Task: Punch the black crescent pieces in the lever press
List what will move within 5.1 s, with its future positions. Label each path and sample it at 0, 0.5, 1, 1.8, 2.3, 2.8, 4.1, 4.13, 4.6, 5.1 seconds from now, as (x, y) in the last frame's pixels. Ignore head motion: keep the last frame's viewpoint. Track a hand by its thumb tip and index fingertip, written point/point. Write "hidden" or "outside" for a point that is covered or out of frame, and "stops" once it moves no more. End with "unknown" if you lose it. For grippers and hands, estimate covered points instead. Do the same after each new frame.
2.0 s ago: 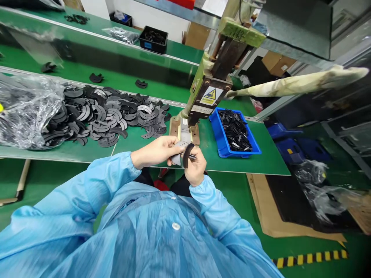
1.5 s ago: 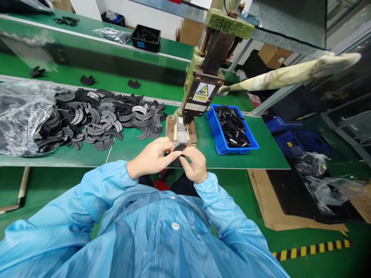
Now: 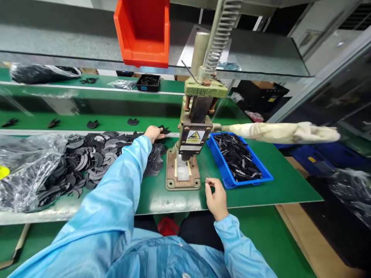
cloth-wrapped press lever: (278, 132) (278, 132) (278, 132) (278, 132) (278, 132) (278, 132) (228, 168) (226, 168) (220, 165) (219, 165)
black crescent assembly: (164, 130) (147, 135) stops
thin black strip: hidden hidden hidden (251, 166) (191, 202) (183, 216) (179, 166) stops
left hand: (165, 126)/(163, 129) (158, 148)/(157, 153) (161, 190)/(157, 198) (162, 191)/(156, 200) (182, 205)/(184, 193) (179, 216)/(182, 208) (175, 167)/(179, 165) (176, 167)/(179, 165) (137, 176)/(137, 172) (144, 175)/(141, 169)
right hand: (206, 185)/(206, 181) (207, 187)/(203, 186) (252, 172)/(251, 171) (249, 163)/(254, 163) (202, 200)/(200, 198) (191, 211)/(188, 209) (230, 194)/(232, 196) (227, 196)/(229, 199) (221, 197)/(222, 198) (219, 197)/(221, 197)

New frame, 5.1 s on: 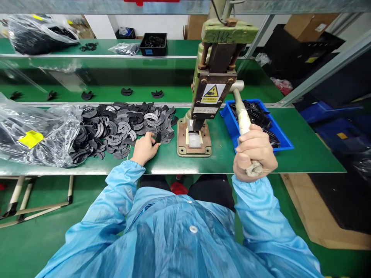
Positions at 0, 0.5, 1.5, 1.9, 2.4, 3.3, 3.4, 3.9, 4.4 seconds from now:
black crescent piece: (156, 138) (174, 137) (192, 136) (194, 134) stops
black crescent piece: hidden hidden hidden (164, 140) (165, 140) (181, 130) (183, 131) (187, 131) (186, 133)
left hand: (159, 144)/(156, 139) (177, 142)/(168, 142) (195, 131)/(189, 132) (184, 147)/(185, 143) (164, 144)/(164, 138) (186, 133)/(180, 129) (188, 133)/(182, 129) (191, 131)/(184, 130) (191, 132)/(182, 131)

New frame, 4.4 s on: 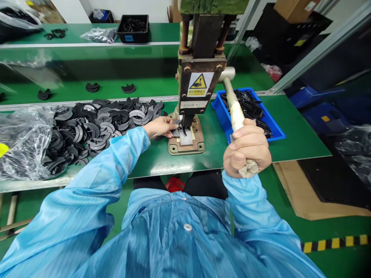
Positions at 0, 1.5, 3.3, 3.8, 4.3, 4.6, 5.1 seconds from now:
cloth-wrapped press lever: (237, 116) (363, 25) stops
black crescent piece: (184, 130) (179, 160) (154, 87) stops
black crescent piece: (176, 129) (173, 175) (154, 89) stops
left hand: (181, 127)/(172, 127) (182, 158)/(167, 166) (160, 83)/(153, 84) (166, 137)/(166, 129) (158, 148)/(158, 140) (157, 148)/(156, 141) (162, 148)/(161, 142)
right hand: (234, 154)/(235, 155) (181, 167)/(181, 165) (205, 158)/(201, 154) (202, 156)/(198, 154) (232, 149)/(228, 147) (252, 132)/(256, 129) (248, 129)/(248, 126)

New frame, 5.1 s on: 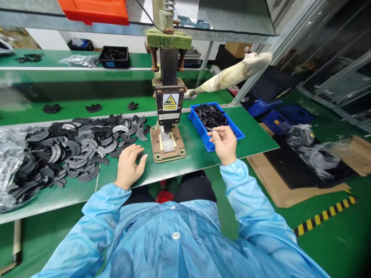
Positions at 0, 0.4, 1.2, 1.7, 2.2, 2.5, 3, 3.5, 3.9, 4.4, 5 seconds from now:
cloth-wrapped press lever: (232, 76) (232, 76) (232, 76) (228, 78) (199, 121) (199, 120) (198, 120) (200, 122) stops
thin black strip: (214, 131) (174, 160) (169, 168) (162, 138) (164, 137) (165, 136) (165, 136) (165, 136) hidden hidden hidden
black crescent piece: hidden hidden hidden hidden hidden (135, 154) (136, 153) (146, 147) (159, 134) (162, 138) (163, 139)
left hand: (147, 156)/(145, 151) (172, 163)/(173, 160) (168, 174)/(170, 168) (158, 138)/(161, 137) (160, 140)/(165, 137) (126, 147)/(128, 144) (140, 155)/(135, 150) (149, 152)/(139, 152) (163, 136)/(156, 136) (166, 135)/(159, 137) (169, 138)/(164, 136)
right hand: (214, 132)/(214, 130) (180, 167)/(175, 166) (175, 171)/(171, 167) (255, 74)/(244, 37) (199, 147)/(204, 152) stops

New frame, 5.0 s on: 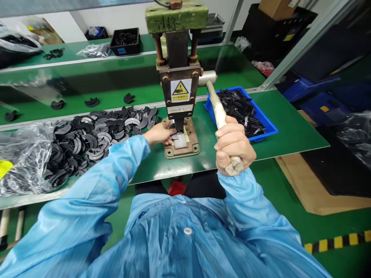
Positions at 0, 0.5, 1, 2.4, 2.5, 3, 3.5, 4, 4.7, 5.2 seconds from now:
cloth-wrapped press lever: (220, 116) (219, 114) (219, 116) (219, 116) (219, 116) (219, 115) (219, 116) (219, 115) (287, 32) (287, 32)
thin black strip: hidden hidden hidden hidden hidden hidden hidden hidden (173, 158) (178, 167)
black crescent piece: (174, 134) (177, 133) (177, 133) (177, 133) (177, 133) (177, 133) (177, 133) (176, 134) (166, 161) (168, 170)
black crescent piece: hidden (140, 142) (158, 159) (168, 130) (169, 130) (168, 130) (168, 131) (167, 133) (149, 166) (153, 174)
left hand: (181, 133)/(175, 131) (144, 147)/(145, 141) (164, 177)/(164, 157) (173, 130)/(167, 131) (173, 130)/(167, 132) (174, 130)/(167, 132) (175, 131)/(167, 132) (176, 130)/(170, 132) (163, 159)/(158, 161) (169, 164)/(162, 166)
right hand: (217, 154)/(220, 155) (216, 152)/(219, 154) (215, 152)/(219, 154) (217, 153)/(219, 154) (218, 153)/(220, 154) (217, 153)/(219, 154) (218, 152)/(220, 154) (220, 151)/(223, 152) (168, 164)/(171, 154) (172, 167)/(173, 164)

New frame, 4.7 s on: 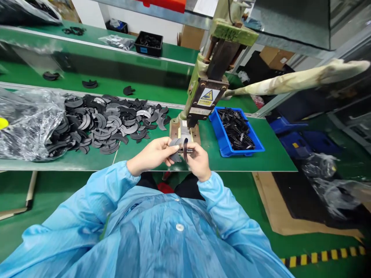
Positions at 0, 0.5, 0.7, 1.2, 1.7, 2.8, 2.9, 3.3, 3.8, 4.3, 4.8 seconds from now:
thin black strip: (189, 150) (193, 158) (191, 156) (190, 160) hidden hidden hidden hidden hidden hidden hidden
black crescent piece: (185, 150) (188, 158) (186, 156) (188, 155) (167, 119) (165, 95) stops
black crescent piece: (176, 150) (180, 157) (179, 156) (185, 158) (166, 121) (165, 97) stops
thin black strip: hidden hidden hidden hidden hidden hidden hidden hidden (244, 140) (215, 152) (191, 163)
left hand: (183, 148)/(174, 151) (189, 153)/(177, 155) (184, 150)/(174, 152) (188, 154)/(181, 152) (166, 117)/(160, 120) (166, 142)/(164, 148) (167, 143)/(164, 149) (169, 144)/(165, 149) (169, 145)/(165, 150) (181, 155)/(179, 152) (188, 168)/(189, 164)
right hand: (180, 155)/(183, 149) (184, 158)/(184, 157) (185, 159)/(184, 155) (185, 161)/(184, 159) (207, 149)/(205, 147) (238, 144)/(235, 143) (248, 141)/(246, 141) (240, 138)/(245, 140) (243, 137)/(246, 138) (215, 155)/(216, 143) (194, 166)/(193, 153)

